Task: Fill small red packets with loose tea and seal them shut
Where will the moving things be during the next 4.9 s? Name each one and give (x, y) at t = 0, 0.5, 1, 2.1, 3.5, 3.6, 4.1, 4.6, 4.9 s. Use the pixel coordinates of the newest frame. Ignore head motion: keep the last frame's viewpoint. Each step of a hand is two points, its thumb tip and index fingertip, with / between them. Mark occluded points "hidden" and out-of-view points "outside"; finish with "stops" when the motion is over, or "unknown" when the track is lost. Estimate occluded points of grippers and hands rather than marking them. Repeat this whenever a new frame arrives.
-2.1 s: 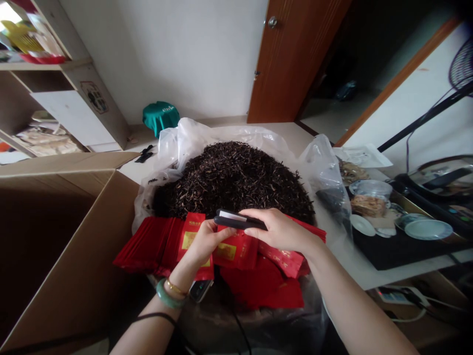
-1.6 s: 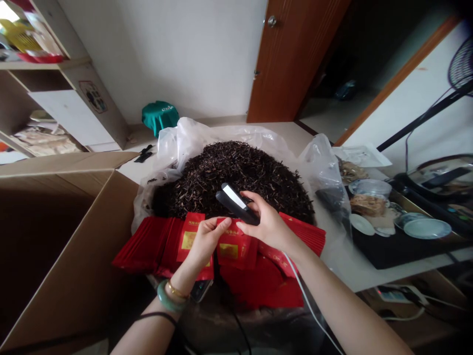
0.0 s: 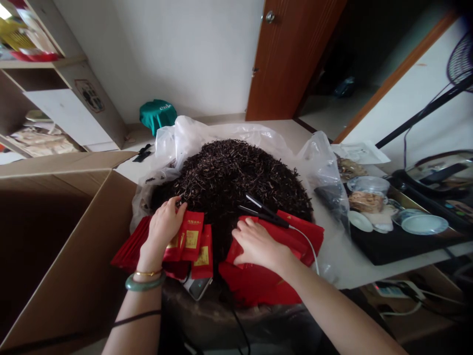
red packet with gold label: (238, 250) (239, 247) (237, 229) (229, 234) (236, 230) (236, 230) (240, 232) (239, 236) (234, 238)
left hand: (183, 204)/(180, 199) (214, 212)/(218, 207) (239, 231)/(241, 223) (231, 220)/(235, 216) (239, 234)/(237, 210) (239, 233)/(237, 210) (243, 238)/(241, 214) (241, 238)/(244, 223) (237, 237)/(242, 221)
right hand: (236, 264)/(237, 240) (242, 266)/(238, 249) (248, 214)/(244, 221) (235, 218)/(237, 228) (237, 217)/(227, 226) (237, 218)/(227, 229) (231, 231)/(236, 253) (240, 213)/(235, 244) (244, 210)/(228, 214)

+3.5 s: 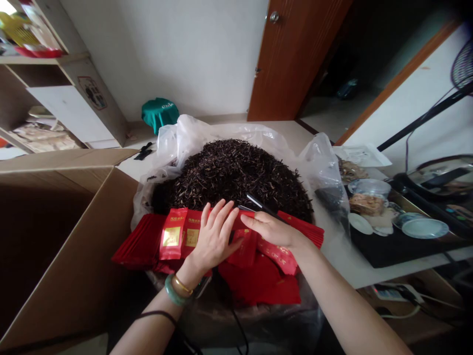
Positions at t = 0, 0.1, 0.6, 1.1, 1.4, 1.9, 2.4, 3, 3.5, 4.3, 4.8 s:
red packet with gold label: (237, 229) (237, 229) (241, 232) (240, 235) (235, 237) (220, 238) (222, 234) (220, 234) (219, 232) (220, 228) (223, 226)
left hand: (240, 233)/(238, 209) (240, 232)/(239, 209) (243, 237)/(243, 214) (242, 238)/(245, 222) (238, 236)/(243, 220) (230, 236)/(227, 231) (229, 239)/(221, 235) (224, 240)/(222, 237) (223, 237)/(218, 235) (224, 230)/(222, 226) (221, 224)/(223, 226)
right hand: (239, 216)/(228, 225) (239, 217)/(228, 228) (232, 230)/(236, 252) (241, 212)/(236, 243) (246, 209)/(230, 213) (252, 198)/(237, 201) (229, 242)/(215, 215) (218, 240)/(213, 216) (216, 233)/(213, 218) (212, 213)/(212, 202) (221, 213)/(215, 206)

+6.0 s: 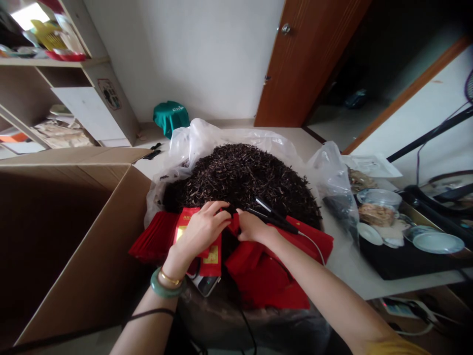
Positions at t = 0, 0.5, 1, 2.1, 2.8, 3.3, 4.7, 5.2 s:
red packet with gold label: (234, 226) (232, 225) (235, 226) (240, 230) (237, 234) (238, 228) (243, 237) (241, 240)
left hand: (228, 220)/(229, 220) (226, 221)/(228, 221) (230, 223)/(235, 223) (236, 226)/(239, 222) (237, 232)/(232, 232) (234, 227)/(230, 229) (246, 225)/(242, 226) (255, 230)/(249, 226)
right hand: (238, 236)/(231, 226) (239, 223)/(237, 222) (239, 210)/(236, 205) (246, 226)/(239, 220) (243, 222)/(241, 225) (240, 227)/(237, 216) (245, 221)/(244, 225) (250, 214)/(246, 212)

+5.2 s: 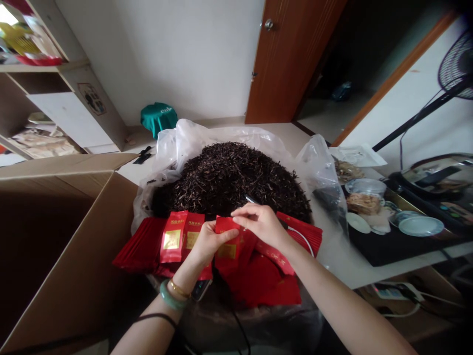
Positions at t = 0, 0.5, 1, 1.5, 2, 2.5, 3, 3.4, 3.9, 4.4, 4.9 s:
black handheld heat sealer: (257, 205) (257, 209) (251, 207) (238, 225) (239, 223) (239, 220) (241, 221) (240, 220) (240, 207) (250, 199) (242, 220)
red packet with gold label: (228, 242) (224, 237) (224, 242) (229, 249) (231, 251) (231, 249) (231, 249) (229, 246) (236, 251) (214, 244) (180, 234)
left hand: (240, 230)/(236, 226) (235, 224)/(233, 221) (237, 227)/(235, 225) (246, 241)/(241, 231) (249, 244)/(245, 234) (249, 247)/(243, 237) (248, 242)/(243, 235) (240, 228)/(235, 227) (235, 222)/(236, 228) (218, 212)/(215, 229) (175, 200)/(169, 189)
right hand: (236, 214)/(232, 212) (258, 218)/(256, 207) (251, 214)/(246, 199) (239, 233)/(233, 222) (241, 230)/(236, 222) (242, 227)/(237, 216) (243, 228)/(238, 217) (241, 227)/(236, 219) (235, 225)/(234, 205) (242, 214)/(243, 205) (246, 236)/(245, 222)

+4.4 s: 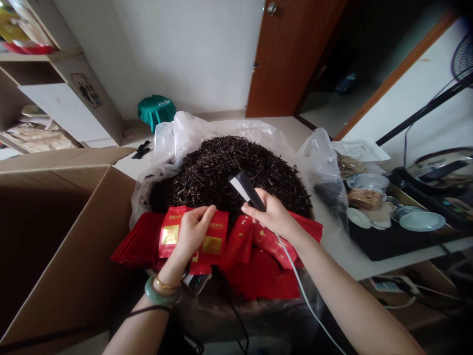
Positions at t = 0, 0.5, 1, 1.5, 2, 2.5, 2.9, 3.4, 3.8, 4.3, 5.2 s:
black handheld heat sealer: (250, 194) (241, 216) (249, 207) (267, 209) stops
red packet with gold label: (213, 240) (178, 229) (171, 233) stops
red packet with gold label: hidden (231, 248) (231, 248) (231, 248) (218, 249) (237, 223) (234, 226) (233, 226) (233, 227) (228, 230) (222, 234)
left hand: (217, 207)/(214, 224) (173, 196)/(167, 183) (194, 202)/(195, 190) (199, 207)/(202, 201) (202, 209)/(206, 203) (237, 223)/(238, 225) (235, 220)/(231, 230) (230, 220)/(223, 233) (231, 220)/(223, 235) (227, 219)/(233, 217) (229, 215)/(232, 215)
right hand: (242, 209)/(243, 200) (245, 231)/(245, 217) (252, 218)/(252, 207) (241, 246)/(239, 228) (228, 251)/(230, 256) (248, 203)/(243, 196) (242, 209)/(231, 201) (244, 208)/(234, 195) (244, 207)/(235, 201) (238, 214)/(243, 225) (237, 221)/(235, 229)

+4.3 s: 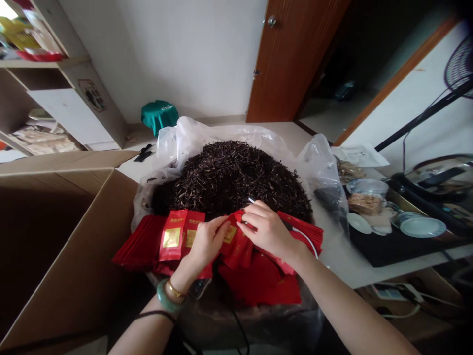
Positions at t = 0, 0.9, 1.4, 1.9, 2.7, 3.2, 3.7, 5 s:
red packet with gold label: (230, 234) (223, 237) (228, 234) (237, 231) (240, 235) (239, 231) (234, 231) (220, 240)
left hand: (228, 223)/(234, 221) (231, 219)/(234, 219) (225, 220)/(229, 224) (237, 233)/(240, 214) (236, 236)/(240, 218) (233, 232)/(242, 215) (226, 234)/(235, 231) (221, 226)/(216, 218)
right hand: (240, 218)/(244, 228) (239, 225)/(237, 233) (229, 239)/(240, 244) (233, 219)/(231, 232) (236, 222)/(220, 233) (242, 205)/(225, 231) (239, 213)/(217, 238) (222, 210)/(214, 198)

